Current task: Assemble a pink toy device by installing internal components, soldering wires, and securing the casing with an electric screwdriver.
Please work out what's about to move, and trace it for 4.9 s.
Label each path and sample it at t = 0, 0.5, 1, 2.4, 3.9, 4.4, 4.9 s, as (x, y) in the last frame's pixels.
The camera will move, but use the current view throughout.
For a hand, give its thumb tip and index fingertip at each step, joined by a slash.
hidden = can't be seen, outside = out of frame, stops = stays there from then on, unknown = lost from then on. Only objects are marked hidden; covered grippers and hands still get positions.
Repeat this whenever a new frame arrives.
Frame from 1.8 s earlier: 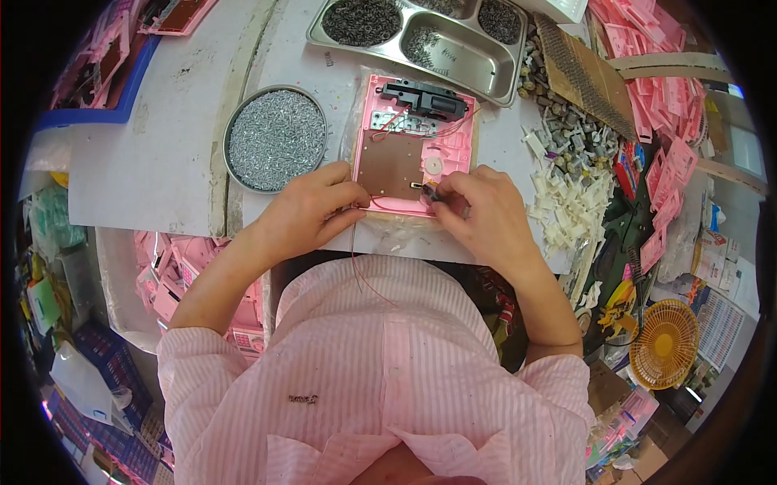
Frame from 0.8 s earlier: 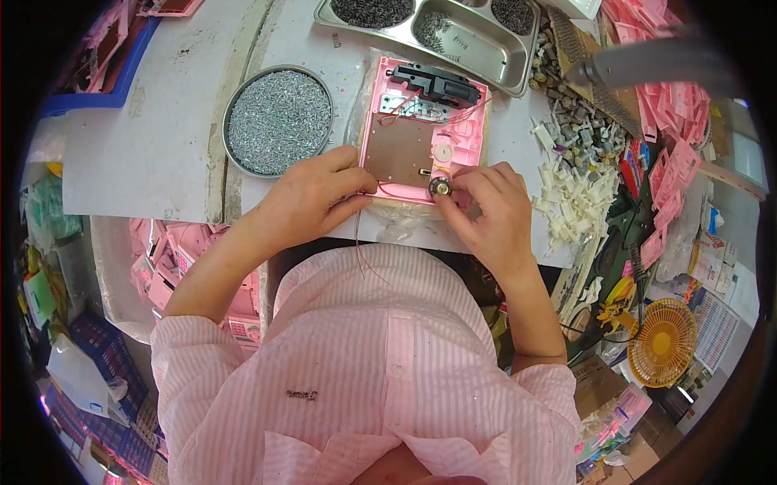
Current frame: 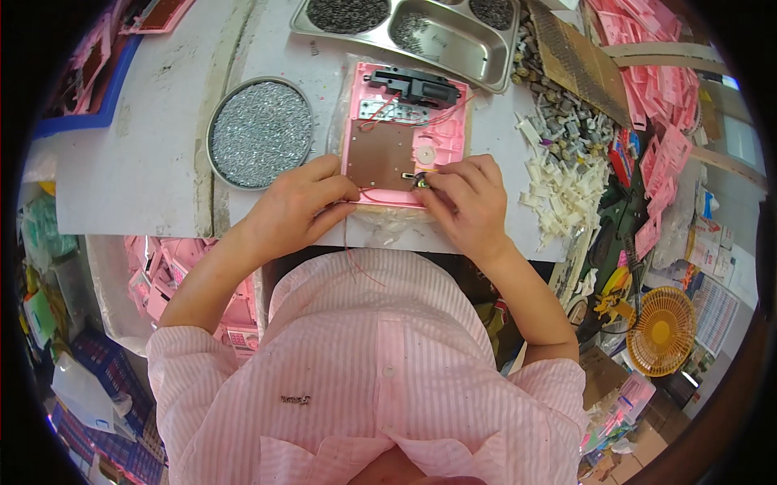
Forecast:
white plastic latch piece: hidden hidden hidden (476, 172) hidden (451, 166) (451, 166)
small silver motor: hidden hidden hidden hidden (507, 164) (563, 168) (569, 193)
left hand: (347, 210)/(349, 199) (343, 208)/(345, 200) (423, 42)/(419, 32) (407, 206)/(416, 178) (487, 162)/(487, 148) (566, 98)/(569, 90) (561, 63)/(563, 56)
right hand: (419, 193)/(432, 181) (489, 171)/(497, 154) (537, 117)/(541, 105) (476, 192)/(480, 166) (503, 178)/(508, 154) (554, 184)/(564, 153) (557, 205)/(569, 173)

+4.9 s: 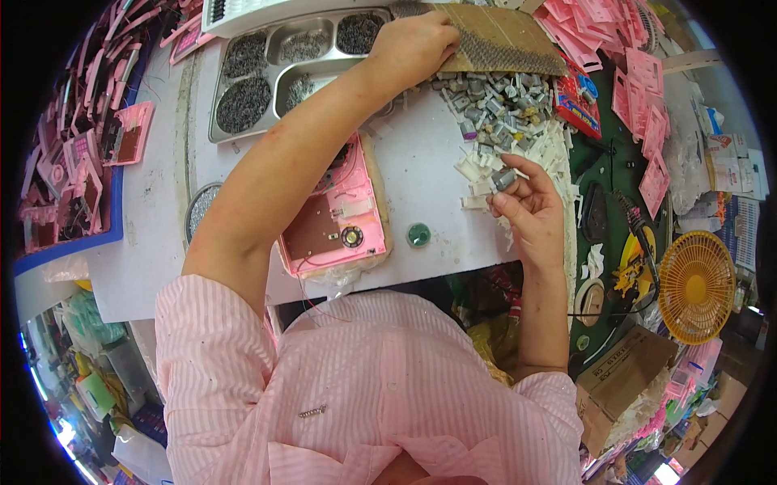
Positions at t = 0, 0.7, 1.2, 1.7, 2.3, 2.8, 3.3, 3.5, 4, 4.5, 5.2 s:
small silver motor: (504, 178) (427, 231) (391, 245) (384, 258) (372, 268) (409, 214) (407, 225) (386, 183) (359, 174) (355, 174) (348, 175)
thin red and white wires: (292, 193) (292, 193) (292, 193) (292, 193) (292, 193) (318, 181) (346, 170) (308, 175) (309, 178) (291, 188) (309, 186)
left hand: (450, 46)/(449, 39) (333, 245)/(337, 236) (367, 270)/(369, 245) (365, 270)/(357, 242) (350, 269)/(344, 259) (350, 182)/(338, 173) (338, 181)/(335, 177) (311, 194)/(306, 186) (313, 189)/(308, 179) (284, 195)/(269, 184) (328, 189)/(331, 181)
right hand: (493, 197)/(499, 157) (435, 241)/(418, 215) (391, 266)/(379, 224) (383, 274)/(373, 235) (372, 278)/(361, 256) (406, 226)/(403, 205) (409, 230)/(406, 212) (388, 200)/(385, 176) (367, 182)/(367, 158) (321, 185)/(321, 171) (407, 197)/(412, 186)

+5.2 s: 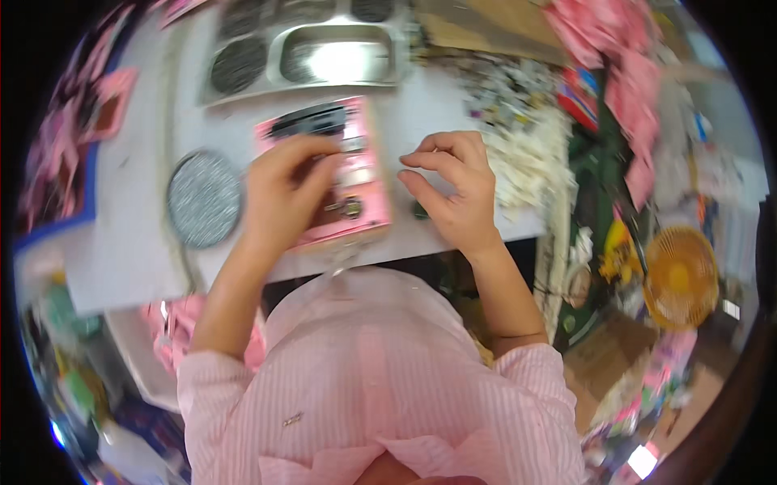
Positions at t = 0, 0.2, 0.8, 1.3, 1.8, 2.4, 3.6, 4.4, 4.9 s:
black soldering iron: hidden (630, 221) (616, 247) (446, 201) (440, 200) (456, 201) (446, 192) (454, 178) (363, 119)
thin red and white wires: (317, 153) (323, 153) (340, 153) (343, 157) (342, 158) hidden hidden (307, 150) (328, 146)
left hand: (334, 159)/(336, 150) (326, 166)/(327, 160) (352, 156)/(348, 147) (355, 156)/(351, 144) (357, 155)/(351, 145) (356, 153)/(351, 142) (359, 151)/(354, 144) (315, 150)/(309, 143) (328, 154)/(329, 154)
right hand: (416, 172)/(423, 160) (612, 228)/(607, 226) (620, 257)/(622, 249) (432, 202)/(446, 186) (427, 201)/(441, 186) (442, 202)/(457, 187) (435, 191)/(448, 178) (441, 187)/(463, 162) (338, 143)/(344, 91)

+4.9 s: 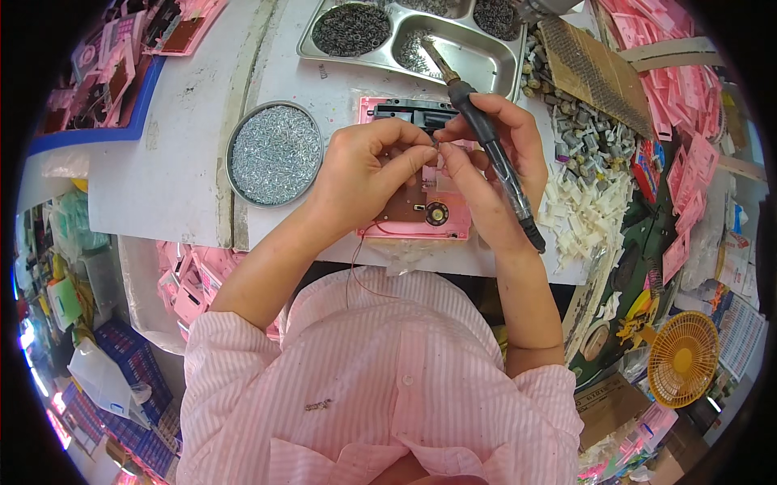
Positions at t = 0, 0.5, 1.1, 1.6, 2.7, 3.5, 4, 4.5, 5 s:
black soldering iron: (484, 133) (483, 140) (488, 145) (531, 205) (501, 209) (498, 199) (506, 204) (518, 207) (558, 241)
thin red and white wires: (436, 145) (435, 143) (436, 143) (418, 140) (420, 133) (421, 133) (421, 132) (420, 132) (397, 142)
left hand: (428, 152)/(426, 151) (426, 146)/(427, 151) (427, 147)/(423, 150) (410, 142)/(404, 135) (410, 137)/(401, 132) (413, 137)/(403, 131) (413, 135)/(402, 131) (413, 135)/(401, 133) (451, 220)/(453, 198)
right hand: (447, 146)/(470, 98) (445, 150)/(473, 109) (444, 153)/(483, 111) (508, 208)/(533, 185) (479, 212)/(494, 193) (478, 194)/(489, 177) (487, 203)/(500, 186) (498, 203)/(511, 185) (544, 240)/(563, 225)

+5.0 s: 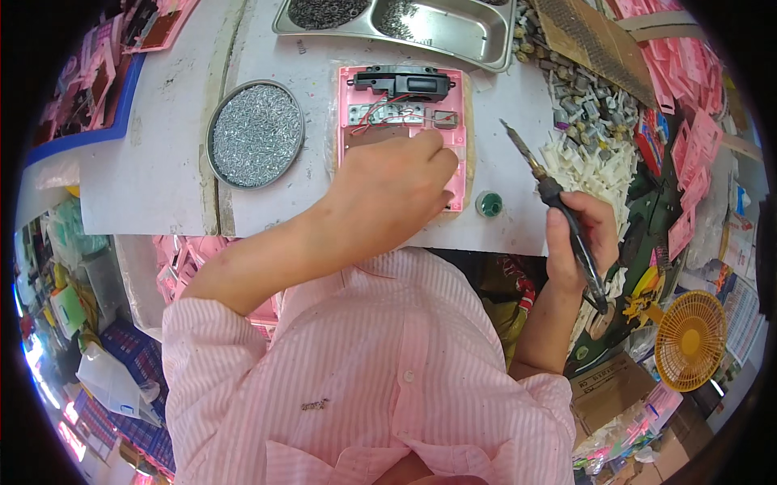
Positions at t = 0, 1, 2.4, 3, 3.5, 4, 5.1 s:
black soldering iron: (561, 212) (477, 162) (526, 241) (519, 243) (636, 305) (666, 320) hidden
left hand: (444, 192)/(445, 168) (430, 166)/(425, 164) (425, 176)/(425, 169) (428, 181)/(434, 171) (414, 175)/(423, 167) (415, 170)/(423, 162) (425, 146)/(443, 130)
right hand: (546, 212)/(566, 195) (449, 171)/(463, 132) (515, 240)/(525, 224) (498, 235)/(507, 219) (642, 302)/(645, 299) (672, 311)/(671, 309) (436, 201)/(449, 174)

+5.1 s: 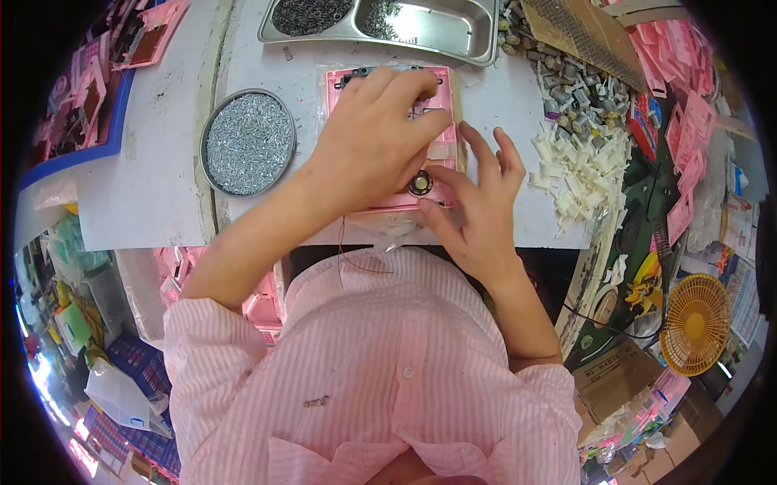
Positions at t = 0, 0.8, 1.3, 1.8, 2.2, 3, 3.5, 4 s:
pink plastic back cover: hidden hidden hidden (702, 61) (731, 160) (428, 60) (394, 137) (392, 134)
left hand: (415, 144)/(432, 127) (382, 131)/(392, 116) (385, 200)/(409, 130) (370, 208)/(415, 139) (353, 168)/(385, 117) (371, 90)/(337, 22) (350, 168)/(330, 114) (296, 156)/(291, 128)
right hand: (430, 198)/(441, 170) (446, 120)/(458, 121) (599, 65)/(602, 61) (701, 69)/(705, 65) (737, 218)/(741, 220) (493, 121)/(522, 58) (441, 172)/(443, 123) (466, 142)/(455, 107)

